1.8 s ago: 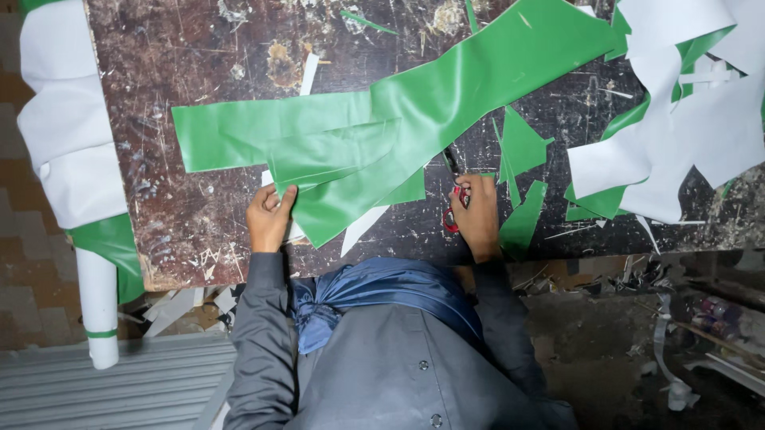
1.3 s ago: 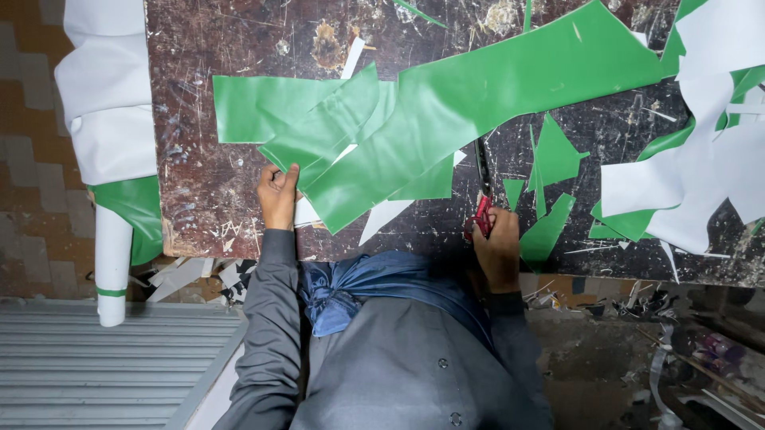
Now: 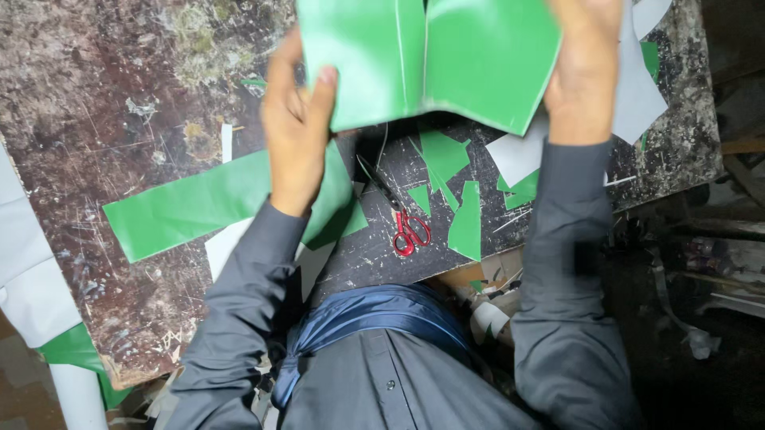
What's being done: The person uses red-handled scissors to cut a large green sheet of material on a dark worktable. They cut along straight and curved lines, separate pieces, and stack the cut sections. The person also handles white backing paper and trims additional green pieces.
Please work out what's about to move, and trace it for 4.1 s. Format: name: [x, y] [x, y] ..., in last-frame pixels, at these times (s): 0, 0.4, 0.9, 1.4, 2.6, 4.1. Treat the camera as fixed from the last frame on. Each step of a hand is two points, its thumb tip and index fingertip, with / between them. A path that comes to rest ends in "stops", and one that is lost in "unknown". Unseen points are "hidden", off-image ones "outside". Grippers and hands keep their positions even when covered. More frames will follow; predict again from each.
red-handled scissors: [398, 213] [399, 224] [416, 243] [461, 238] [473, 266] [428, 245]
large curved green sheet: [484, 60] [423, 101] [419, 105] [407, 104] [422, 115] [425, 131]
narrow green piece: [361, 60] [361, 160] [354, 134] [351, 134] [383, 164] [380, 158]
left hand: [320, 89]/[308, 55] [364, 194]/[356, 184] [344, 181]/[330, 155] [404, 208]/[404, 195] [441, 215]/[442, 205] [399, 231]/[405, 220]

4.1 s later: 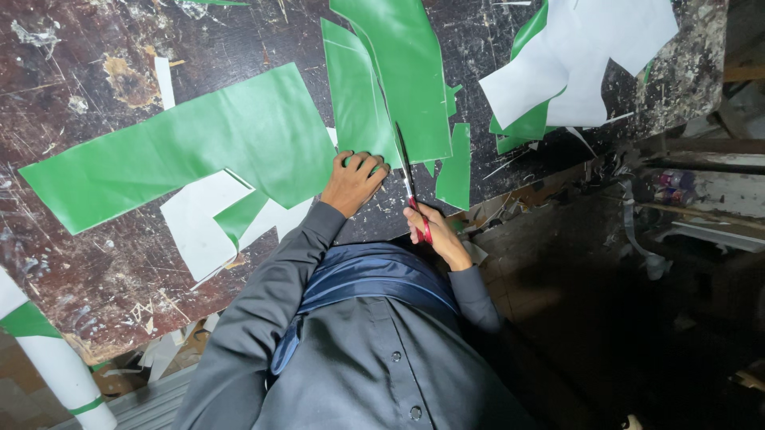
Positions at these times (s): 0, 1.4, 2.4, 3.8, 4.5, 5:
red-handled scissors: [411, 193] [427, 224] [403, 200] [400, 201] [402, 201] [407, 208]
left hand: [380, 180]/[386, 168] [344, 144]/[338, 141] [337, 143]/[330, 141] [334, 142]/[327, 142] [336, 171]/[349, 142] [391, 169]/[380, 165]
right hand: [405, 210]/[407, 221] [432, 240]/[428, 254] [403, 215]/[400, 228] [394, 215]/[395, 227] [395, 219]/[399, 231] [398, 226]/[404, 238]

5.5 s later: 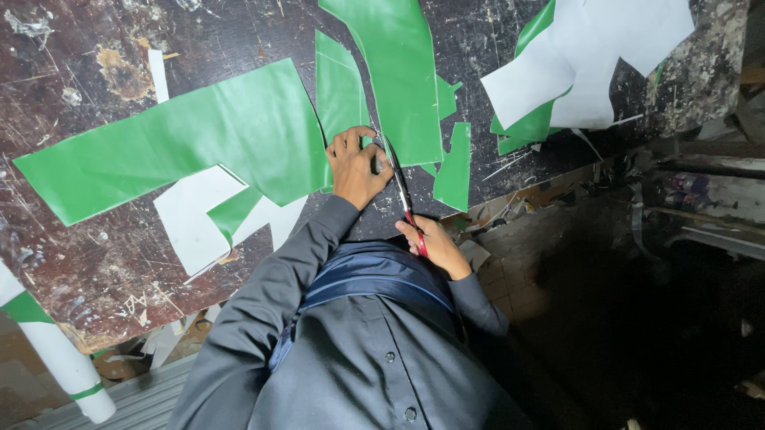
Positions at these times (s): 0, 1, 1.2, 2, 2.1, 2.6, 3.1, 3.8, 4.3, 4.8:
red-handled scissors: [405, 203] [398, 176] [397, 169] [393, 144] [392, 142] [429, 194] [419, 234] [410, 213] [400, 198] [396, 194]
left hand: [384, 166]/[378, 162] [384, 169]/[376, 165] [382, 169]/[376, 163] [380, 168]/[375, 161] [379, 168]/[374, 159] [357, 152]/[359, 120] [354, 154]/[343, 118] [359, 164]/[356, 154] [360, 171]/[358, 161] [360, 171]/[359, 162]
right hand: [399, 223]/[406, 236] [394, 192]/[397, 209] [393, 183]/[395, 203] [390, 150]/[395, 175] [389, 152]/[395, 178] [433, 208]/[432, 229] [426, 252]/[432, 263] [411, 230]/[412, 239] [398, 214]/[401, 225] [392, 212]/[397, 223]

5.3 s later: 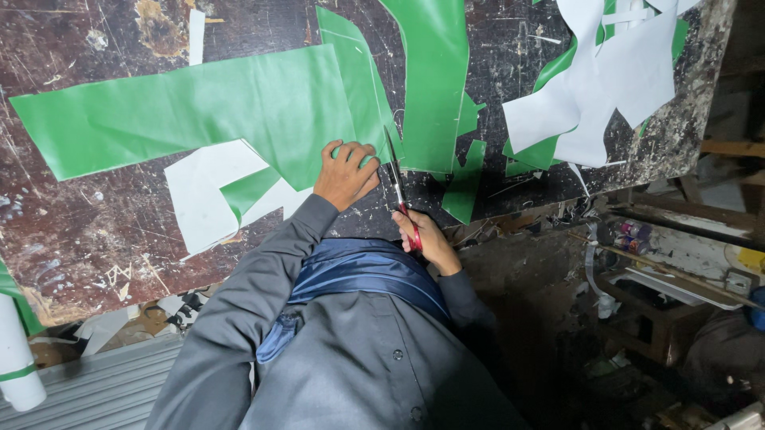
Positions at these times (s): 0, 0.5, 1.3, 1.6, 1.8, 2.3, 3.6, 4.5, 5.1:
red-handled scissors: [400, 198] [397, 192] [391, 165] [389, 151] [387, 142] [387, 129] [398, 200] [390, 190] [392, 180]
narrow green piece: [361, 88] [361, 89] [359, 89] [358, 89] [359, 89] [356, 87] [362, 131] stops
left hand: [374, 173]/[375, 164] [373, 176]/[374, 165] [377, 178]/[375, 166] [376, 176]/[377, 164] [375, 175]/[375, 164] [373, 175]/[373, 162] [355, 159]/[348, 151] [357, 162]/[351, 155] [359, 162]/[355, 154]
right hand: [395, 213]/[396, 226] [389, 207]/[394, 223] [382, 175]/[388, 198] [379, 160]/[385, 186] [379, 152]/[384, 179] [375, 135]/[384, 161] [397, 215]/[396, 229] [380, 203]/[385, 218] [382, 189]/[390, 207]

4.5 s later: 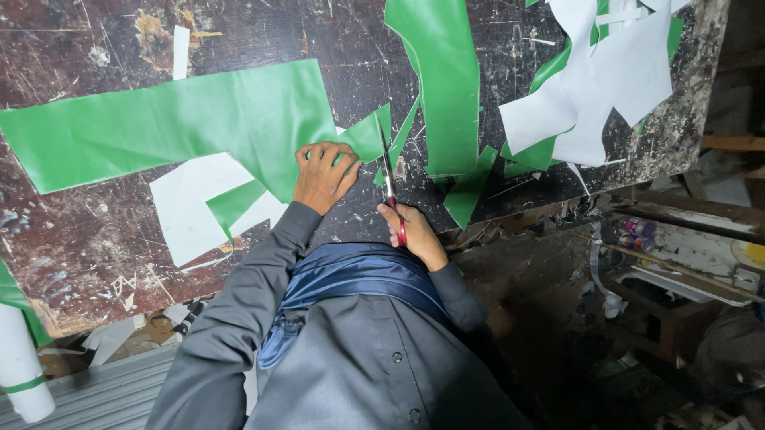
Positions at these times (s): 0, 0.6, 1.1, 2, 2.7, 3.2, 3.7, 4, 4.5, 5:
red-handled scissors: [391, 193] [393, 183] [426, 196] [411, 212] [393, 191] [398, 184] [388, 184] [384, 172] [400, 170] [412, 178]
narrow green piece: [362, 137] [362, 136] [381, 114] [350, 104] [346, 122] [350, 124] [348, 121] [349, 121] [339, 111] outside
L-shaped green sheet: [194, 117] [194, 117] [199, 116] [190, 135] [168, 135] stops
left hand: [357, 167]/[350, 160] [359, 166]/[354, 159] [366, 91]/[349, 74] [355, 141]/[361, 121] [351, 156]/[353, 145] [355, 160]/[356, 148] [353, 158]/[355, 147] [352, 159]/[354, 148] [352, 138]/[349, 130] outside
right hand: [381, 207]/[386, 222] [382, 193]/[391, 211] [417, 208]/[416, 222] [407, 230]/[408, 242] [389, 206]/[389, 215] [392, 200]/[392, 204] [384, 200]/[389, 214] [379, 185]/[386, 203] [393, 181]/[394, 200] [404, 191]/[404, 206]

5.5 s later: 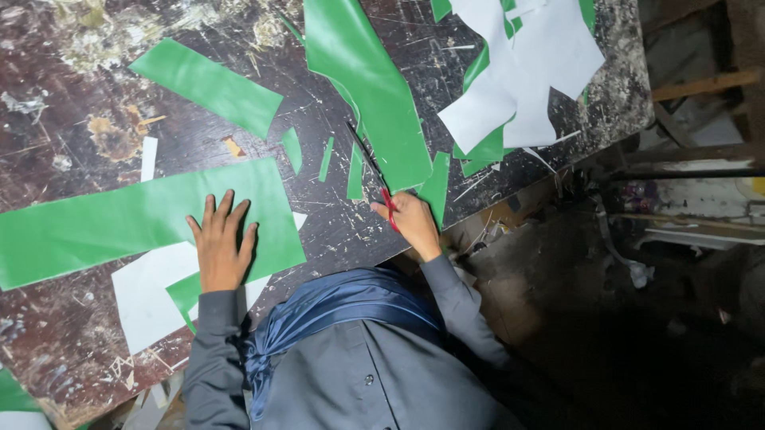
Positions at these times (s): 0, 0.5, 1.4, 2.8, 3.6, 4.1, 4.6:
red-handled scissors: [381, 182] [416, 86] [393, 97] stops
large curved green sheet: [371, 90] [371, 90] [371, 90] [260, 167] [190, 229] [218, 168] [235, 173]
L-shaped green sheet: [155, 217] [152, 215] [161, 195] stops
small white-backed green scrap: hidden hidden [412, 141] [342, 227] stops
left hand: [252, 223]/[246, 202] [274, 230]/[256, 199] [365, 239]/[358, 214] [157, 260]/[171, 234] outside outside [16, 345]/outside
right hand: [371, 202]/[396, 212] [387, 137]/[401, 118] [420, 102]/[409, 94] [287, 331]/[270, 303] [334, 136]/[335, 122] [366, 110]/[378, 109] [388, 154]/[396, 138]

